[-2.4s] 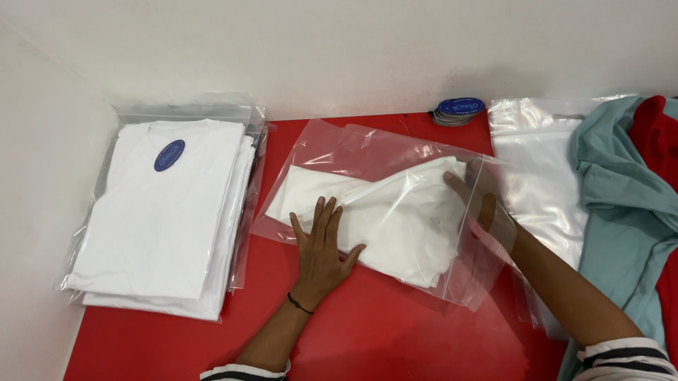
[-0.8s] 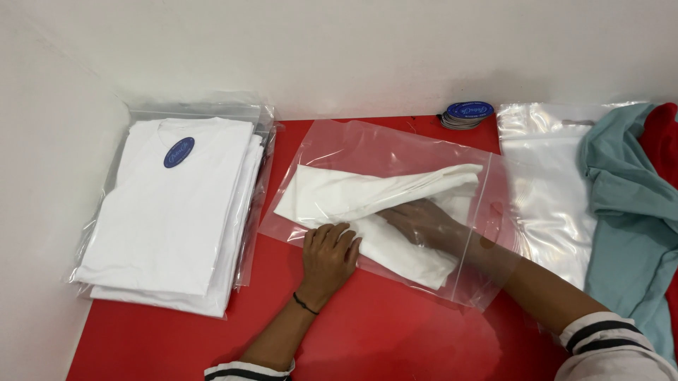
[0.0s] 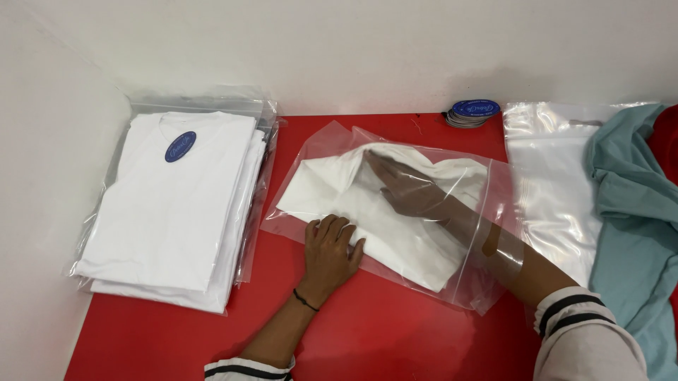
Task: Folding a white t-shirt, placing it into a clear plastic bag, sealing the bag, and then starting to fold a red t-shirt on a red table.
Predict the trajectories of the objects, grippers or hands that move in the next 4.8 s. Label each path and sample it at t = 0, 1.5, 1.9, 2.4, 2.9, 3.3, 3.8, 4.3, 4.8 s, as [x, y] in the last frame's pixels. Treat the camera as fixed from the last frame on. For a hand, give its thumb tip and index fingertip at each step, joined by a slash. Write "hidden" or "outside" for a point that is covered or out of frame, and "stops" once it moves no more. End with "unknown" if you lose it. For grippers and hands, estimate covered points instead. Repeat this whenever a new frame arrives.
folded white t-shirt: [383, 214] [388, 228] [388, 228] [387, 242] [387, 234] [385, 236] [376, 231] [374, 226] [374, 225]
clear plastic zip bag: [394, 218] [396, 234] [396, 234] [398, 245] [396, 238] [395, 242] [390, 237] stops
left hand: [363, 239]/[354, 227] [355, 232]/[335, 205] [351, 227]/[330, 202] [323, 214]/[294, 193] [319, 214]/[294, 195] [320, 214]/[298, 194] stops
right hand: [378, 190]/[363, 156] [351, 193]/[354, 163] [343, 195]/[348, 157] [335, 227]/[323, 184] [325, 186]/[331, 152] [332, 222]/[321, 182] [314, 197]/[308, 167] [315, 191]/[310, 156] [351, 210]/[350, 173]

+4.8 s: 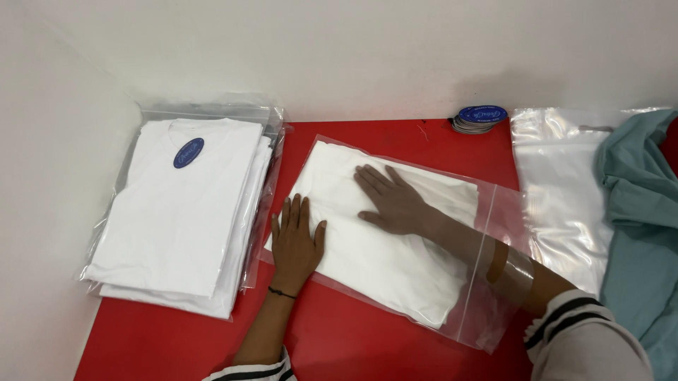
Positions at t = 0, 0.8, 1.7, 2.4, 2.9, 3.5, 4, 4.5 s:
folded white t-shirt: [379, 231] [381, 228] [376, 224] [369, 213] stops
clear plastic zip bag: [396, 238] [398, 233] [395, 228] [386, 214] stops
blue oval tag: [483, 113] [483, 113] [483, 113] [483, 113] [483, 113] [493, 106] [506, 98] [481, 124]
left hand: [325, 222]/[307, 200] [328, 222]/[308, 203] [364, 261]/[335, 205] [358, 253]/[320, 200] [357, 240]/[347, 208] stops
right hand: [357, 215]/[355, 179] [445, 214]/[439, 186] [435, 275]/[426, 201] [513, 222]/[500, 195] [527, 121]/[528, 117] [490, 112]/[516, 100] [516, 100]/[523, 98] [489, 114]/[479, 92]

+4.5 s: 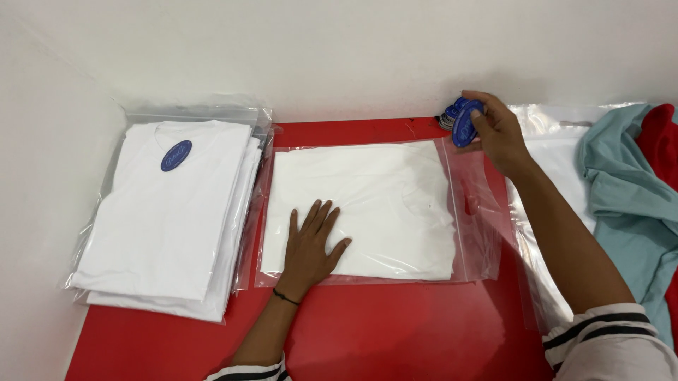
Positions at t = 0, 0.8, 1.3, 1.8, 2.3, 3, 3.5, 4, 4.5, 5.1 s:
folded white t-shirt: [359, 212] [359, 212] [359, 212] [359, 212] [359, 212] [361, 211] [362, 210] [365, 219] [365, 219] [379, 232]
clear plastic zip bag: [377, 211] [377, 211] [377, 211] [377, 211] [377, 211] [379, 210] [380, 210] [382, 218] [383, 218] [395, 236]
blue oval tag: [466, 123] [475, 207] [420, 195] [404, 196] [404, 196] [405, 196] [404, 194] [407, 202] [408, 201] [428, 226]
left hand: [350, 239]/[339, 210] [344, 234]/[340, 209] [334, 229]/[336, 207] [338, 232]/[333, 205] [337, 230]/[321, 199] [355, 238]/[328, 211] [354, 238]/[326, 210] [280, 222]/[271, 209] [265, 225]/[260, 201] [291, 217]/[280, 197]
right hand: [474, 113]/[463, 92] [478, 210]/[475, 202] [435, 197]/[426, 190] [417, 203]/[409, 189] [501, 192]/[462, 228] [469, 226]/[461, 224] [467, 217]/[458, 204] [472, 221]/[458, 220] [509, 239]/[474, 232] [534, 268]/[473, 257]

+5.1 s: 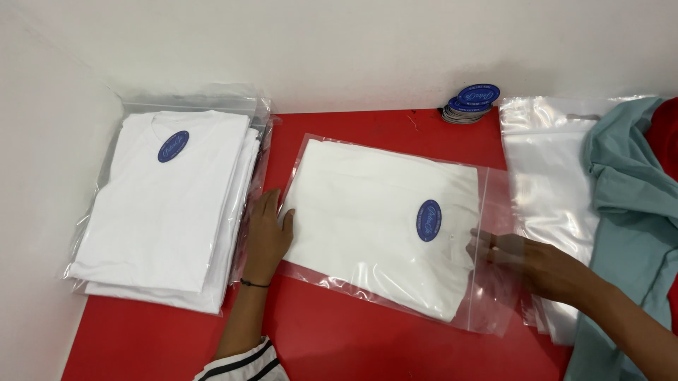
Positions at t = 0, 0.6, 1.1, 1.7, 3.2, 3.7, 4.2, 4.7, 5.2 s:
folded white t-shirt: [378, 226] [373, 226] [369, 224] stops
clear plastic zip bag: [394, 231] [390, 230] [388, 228] [388, 226] [377, 221] [377, 221] [379, 219] stops
blue oval tag: [428, 220] [402, 216] [396, 212] [392, 209] hidden [388, 194] [388, 194] [396, 210] [392, 203]
left hand: [289, 210]/[278, 189] [291, 207]/[281, 191] [296, 208]/[280, 192] [295, 208]/[287, 189] [440, 179]/[451, 161] [444, 177]/[455, 162] [443, 171]/[451, 158] [456, 147]/[455, 143] [452, 142]/[453, 133]
right hand: [535, 264]/[473, 252] [427, 257]/[406, 222] [413, 255]/[403, 201] [445, 230]/[449, 192] [438, 208]/[447, 182] [436, 211]/[448, 182] [442, 209]/[450, 177] [486, 163]/[518, 133] [450, 163]/[454, 157]

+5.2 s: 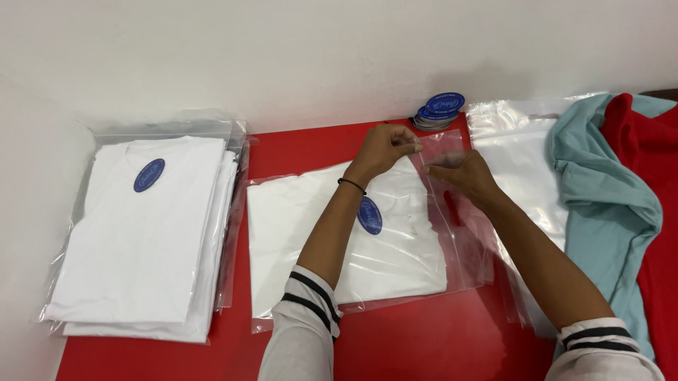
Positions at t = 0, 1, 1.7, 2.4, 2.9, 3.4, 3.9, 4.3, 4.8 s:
folded white t-shirt: [343, 235] [341, 236] [342, 233] [342, 229] [342, 225] [325, 221] [350, 241] stops
clear plastic zip bag: [362, 230] [359, 229] [360, 227] [359, 221] [357, 214] [336, 207] [349, 225] stops
blue oval tag: [369, 215] [363, 214] [364, 211] [364, 206] [361, 200] [329, 182] [339, 199] [332, 198] [332, 198]
left hand: [422, 150]/[422, 142] [411, 150]/[410, 144] [411, 147]/[411, 140] [404, 142]/[403, 136] [391, 130]/[386, 126] [329, 115]/[317, 112] [288, 146]/[269, 128] [340, 167]/[324, 150] [358, 171]/[324, 149]
right hand: [422, 170]/[425, 165] [421, 177]/[424, 167] [425, 192]/[425, 183] [428, 196]/[432, 183] [431, 186]/[435, 157] [395, 248]/[383, 226] [377, 272]/[383, 222] [373, 325]/[357, 270] [373, 324]/[357, 272]

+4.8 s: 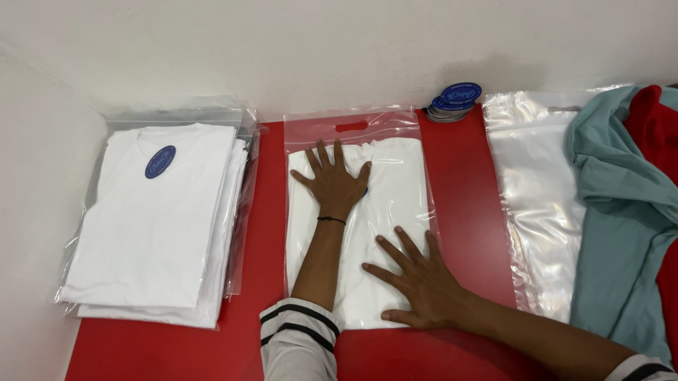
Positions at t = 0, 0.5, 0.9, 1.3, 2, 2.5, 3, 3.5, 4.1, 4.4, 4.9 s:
folded white t-shirt: [361, 233] [361, 233] [361, 233] [361, 233] [361, 233] [361, 233] [361, 233] [361, 233] [361, 233] [361, 233] [357, 256]
clear plastic zip bag: [361, 218] [361, 218] [361, 218] [361, 218] [361, 218] [361, 218] [361, 218] [361, 218] [361, 218] [361, 218] [360, 241]
blue oval tag: [346, 189] [346, 189] [346, 189] [346, 189] [346, 189] [346, 189] [346, 189] hidden hidden hidden [325, 208]
left hand: [369, 162]/[334, 140] [367, 163]/[336, 144] [367, 162]/[336, 144] [357, 159]/[336, 144] [363, 161]/[358, 143] [361, 161]/[358, 142] [369, 160]/[367, 136] [369, 159]/[370, 137] [370, 160]/[372, 138] [371, 160]/[372, 138] [372, 179]/[375, 155]
right hand: [380, 317]/[365, 265] [371, 254]/[370, 198] [378, 190]/[382, 164] [372, 177]/[376, 153] [383, 159]/[385, 135] [384, 162]/[386, 141] [384, 164]/[386, 139] [384, 161]/[378, 138] [385, 160]/[386, 137] [395, 156]/[402, 135] [423, 133]/[424, 127]

